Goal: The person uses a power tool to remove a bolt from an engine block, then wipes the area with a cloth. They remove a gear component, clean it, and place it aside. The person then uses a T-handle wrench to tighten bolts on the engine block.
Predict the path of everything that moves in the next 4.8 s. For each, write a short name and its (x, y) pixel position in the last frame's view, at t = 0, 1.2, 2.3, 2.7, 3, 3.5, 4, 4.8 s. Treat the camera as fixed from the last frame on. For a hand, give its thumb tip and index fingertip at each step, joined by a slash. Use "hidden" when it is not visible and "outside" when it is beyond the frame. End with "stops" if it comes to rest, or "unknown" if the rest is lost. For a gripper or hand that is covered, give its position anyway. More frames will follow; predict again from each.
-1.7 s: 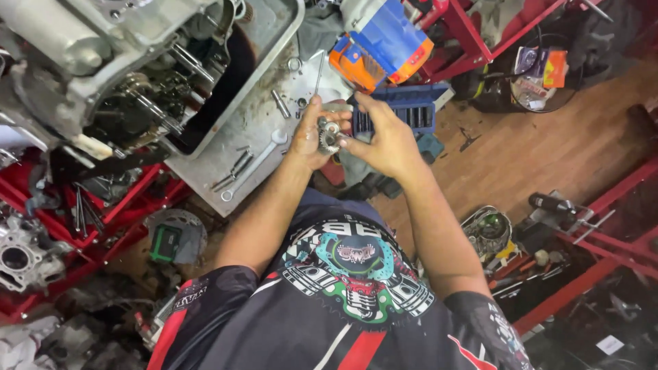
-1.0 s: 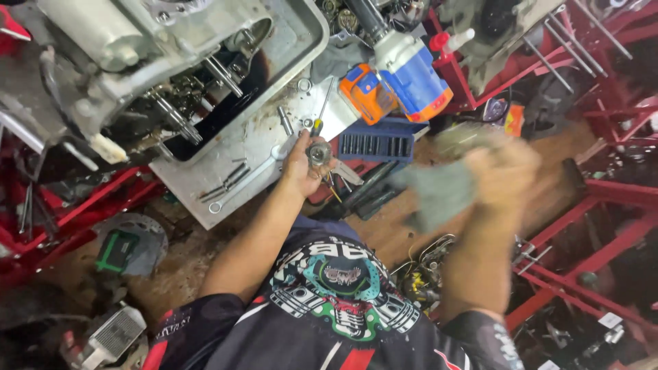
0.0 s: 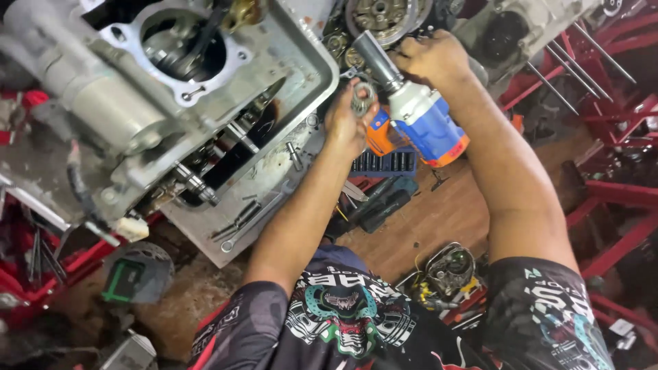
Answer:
grey cloth rag: hidden hidden (447, 215) (384, 204) (354, 218) (338, 237) (162, 260) (120, 244)
engine block with piston and shafts: (154, 103) (154, 103) (154, 103) (154, 103) (154, 103) (154, 103) (154, 103) (168, 106)
left hand: (352, 87)/(359, 83) (342, 27)/(322, 19) (373, 146)/(373, 126) (373, 187)/(379, 172) (357, 189)/(361, 196) (345, 217)/(347, 218) (182, 240)/(150, 243) (115, 250)/(95, 241)
right hand: (413, 69)/(392, 57) (451, 129)/(456, 106) (491, 198)/(483, 195) (411, 211)/(405, 187) (365, 270)/(368, 206) (364, 250)/(355, 232) (363, 221)/(361, 210) outside

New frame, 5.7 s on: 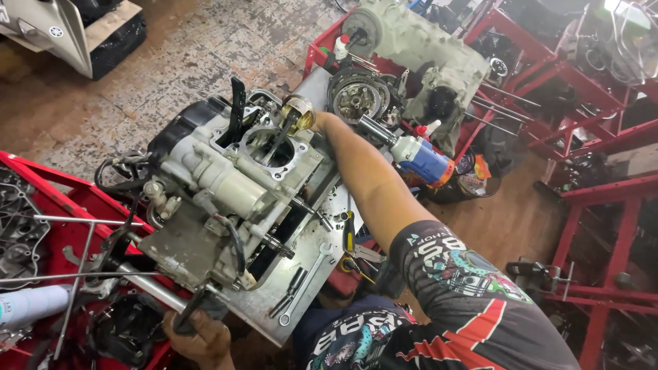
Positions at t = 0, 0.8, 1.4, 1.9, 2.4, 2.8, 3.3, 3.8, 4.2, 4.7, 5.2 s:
grey cloth rag: (200, 308) (204, 313) (228, 344) (405, 315) (386, 327) (380, 365) outside (387, 359) (399, 368) (414, 367) outside
engine block with piston and shafts: (231, 195) (237, 193) (265, 225) stops
left hand: (195, 315)/(175, 312) (197, 315)/(179, 314) (210, 366)/(187, 355) (385, 308)/(384, 286) (350, 323)/(331, 321) (342, 363)/outside outside outside/(376, 341) (380, 362)/(365, 351) (392, 356)/(382, 340) (400, 353)/(360, 316)
right hand: (292, 127)/(295, 116) (293, 129)/(296, 130) (339, 155)/(340, 142) (418, 312)/(395, 289) (413, 342)/(397, 302) outside outside outside/(382, 364) outside/(387, 363) (424, 346)/(383, 336) (397, 329)/(377, 301)

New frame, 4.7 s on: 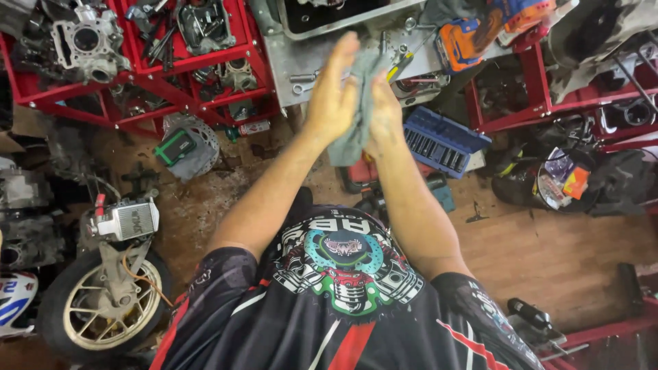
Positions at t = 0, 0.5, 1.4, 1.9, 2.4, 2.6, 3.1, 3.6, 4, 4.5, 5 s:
grey cloth rag: (357, 108) (349, 127) (365, 120) (407, 137) (464, 100) (472, 97) (447, 119) (499, 109) (489, 108) (472, 116) (449, 97)
left hand: (348, 81)/(349, 34) (355, 59)/(348, 30) (371, 137)/(362, 151) (416, 169)/(400, 170) (457, 171)/(460, 113) (453, 155)/(464, 122) (439, 107)/(446, 106) (493, 134)/(495, 116) (489, 102)/(482, 120) (486, 121)/(475, 120) (435, 97)/(445, 83)
right hand: (377, 76)/(353, 71) (368, 74)/(370, 67) (352, 77)/(345, 87) (386, 121)/(382, 129) (448, 106)/(428, 126) (476, 99)/(446, 117) (446, 128)/(453, 125) (478, 113)/(493, 98) (461, 106)/(477, 96) (440, 125)/(446, 107) (424, 115)/(443, 97)

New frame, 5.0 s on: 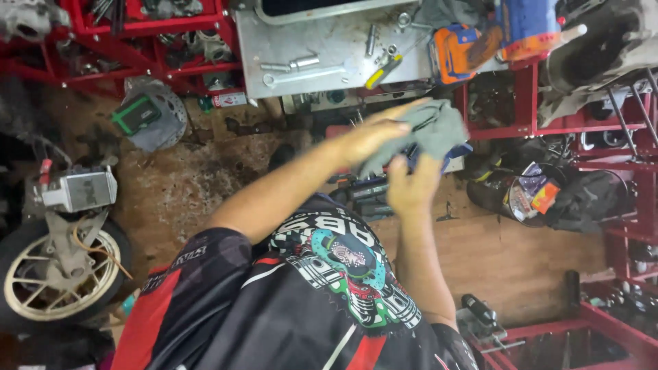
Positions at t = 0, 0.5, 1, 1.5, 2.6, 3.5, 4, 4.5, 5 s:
grey cloth rag: (424, 134) (335, 96) (210, 48) (199, 38) outside outside (18, 66) hidden hidden
T-handle wrench: outside outside outside outside outside outside (94, 23) (338, 165) (378, 97)
deep chrome socket: (370, 40) (370, 40) (363, 42) (355, 44) hidden hidden hidden hidden (351, 15)
left hand: (408, 132)/(423, 115) (354, 62)/(344, 76) (226, 31)/(228, 27) (207, 21)/(209, 20) outside outside (44, 51)/(21, 55) (317, 144)/(311, 142) (353, 69)/(355, 47)
right hand: (395, 149)/(418, 132) (343, 121)/(350, 125) (364, 44)/(368, 42) (340, 43)/(358, 34) (348, 148)/(365, 140) (345, 122)/(356, 114) (300, 104)/(318, 70) (376, 164)/(364, 173) (423, 145)/(404, 145)

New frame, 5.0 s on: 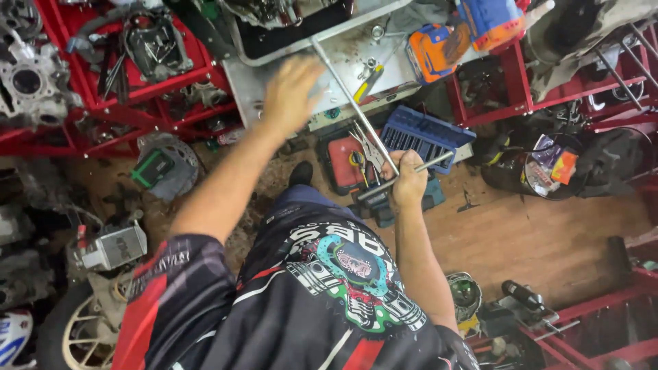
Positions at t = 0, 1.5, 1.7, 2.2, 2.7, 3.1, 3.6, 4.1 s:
grey cloth rag: hidden hidden hidden hidden (337, 165) (363, 153) (360, 147) (352, 162)
T-handle wrench: (360, 113) (333, 75) (333, 74) (335, 69) (333, 75) (347, 79) stops
deep chrome socket: (318, 46) (309, 5) (311, 6) outside outside outside (311, 1) outside
left hand: (329, 95)/(326, 75) (370, 158)/(365, 146) (379, 162)/(378, 151) (382, 157)/(388, 143) (364, 162)/(339, 155) (380, 154)/(371, 152) (377, 155)/(365, 147) (359, 167)/(354, 154)
right hand: (411, 150)/(393, 154) (398, 101)/(400, 127) (353, 135)/(366, 152) (391, 116)/(389, 118) (400, 110)/(382, 115) (372, 139)/(372, 143) (403, 110)/(378, 115) (445, 112)/(411, 119)

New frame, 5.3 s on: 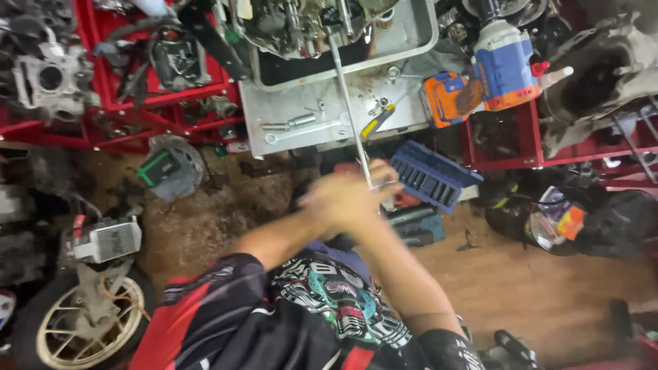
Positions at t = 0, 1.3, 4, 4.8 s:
left hand: (393, 191)/(389, 176) (396, 187)/(396, 179) (405, 191)/(398, 181) (333, 146)/(316, 130)
right hand: (327, 191)/(334, 189) (406, 181)/(405, 183) (316, 223)/(304, 184) (443, 155)/(430, 146)

